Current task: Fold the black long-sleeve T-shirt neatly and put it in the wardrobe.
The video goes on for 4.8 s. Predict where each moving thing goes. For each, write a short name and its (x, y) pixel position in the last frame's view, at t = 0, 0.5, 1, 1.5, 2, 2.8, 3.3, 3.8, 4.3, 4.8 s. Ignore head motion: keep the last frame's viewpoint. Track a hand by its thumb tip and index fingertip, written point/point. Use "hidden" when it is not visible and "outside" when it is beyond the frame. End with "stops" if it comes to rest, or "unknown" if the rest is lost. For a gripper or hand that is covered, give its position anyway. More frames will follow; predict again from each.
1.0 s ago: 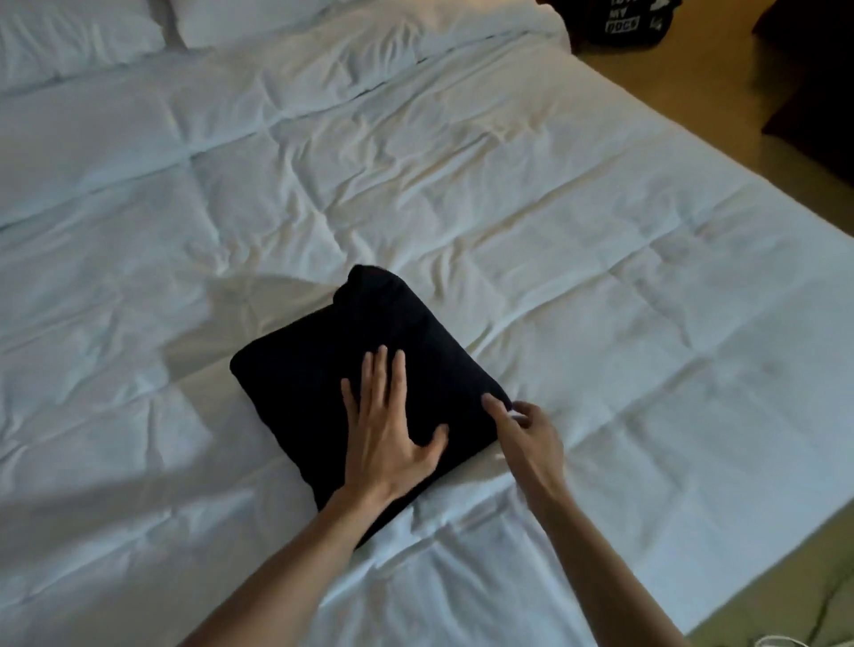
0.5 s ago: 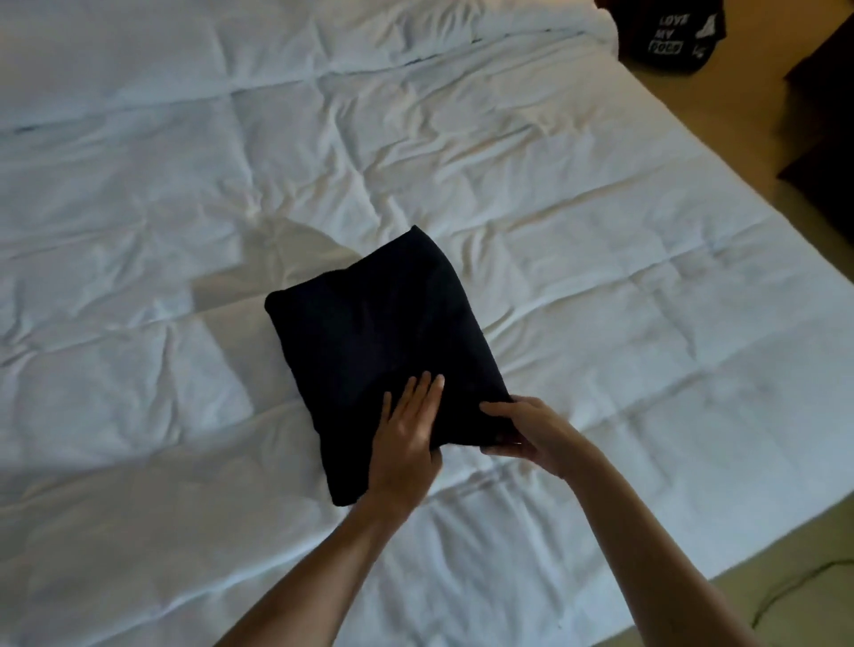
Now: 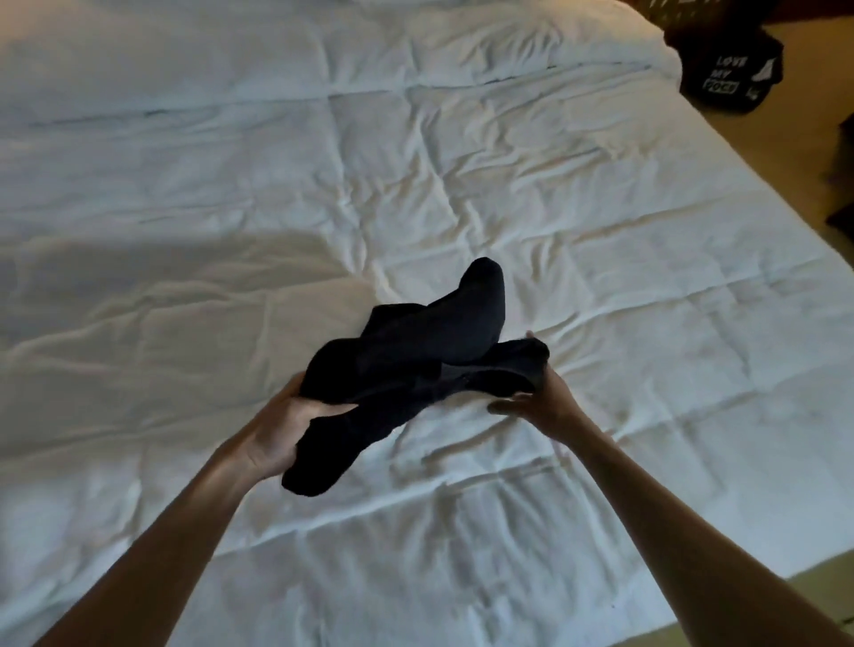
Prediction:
black long-sleeve T-shirt: (414, 363) (278, 450) (282, 443) (278, 444) (284, 452) (287, 446) (285, 447) (278, 452) hidden hidden
left hand: (377, 413)/(375, 376) (161, 425)/(191, 423) (142, 388)/(146, 391) (178, 485)/(176, 535) (164, 509)/(170, 542) (160, 400)/(166, 391) (202, 469)/(169, 472) (192, 422)/(198, 428) unknown
right hand: (495, 411)/(515, 347) (356, 382)/(360, 376) (373, 341)/(375, 342) (370, 427)/(385, 465) (398, 444)/(401, 474) (374, 346)/(371, 351) (321, 446)/(378, 403) (331, 403)/(343, 410) unknown

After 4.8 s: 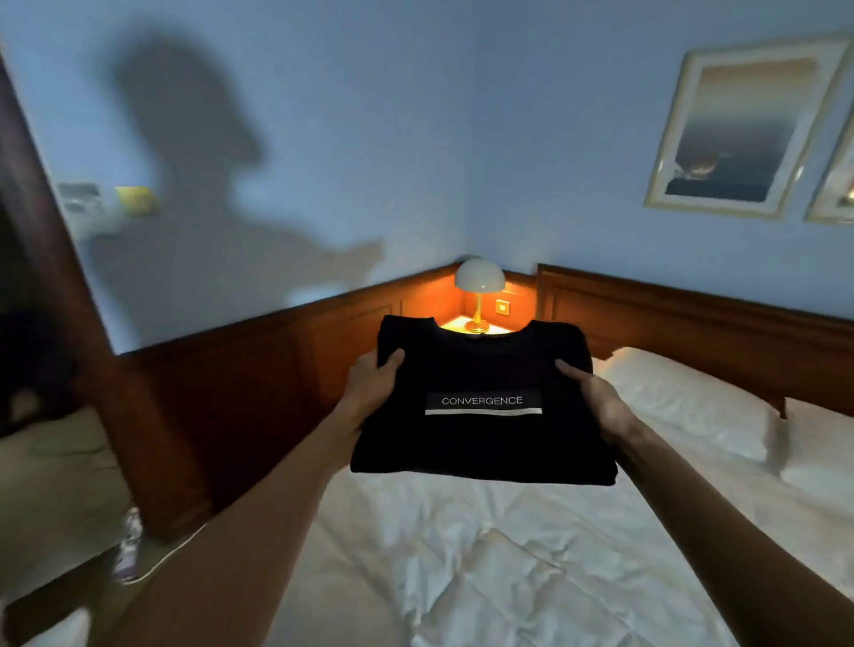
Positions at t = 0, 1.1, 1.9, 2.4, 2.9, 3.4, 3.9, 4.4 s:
black long-sleeve T-shirt: (482, 404) outside hidden hidden hidden hidden hidden hidden
right hand: (552, 363)/(539, 377) outside unknown

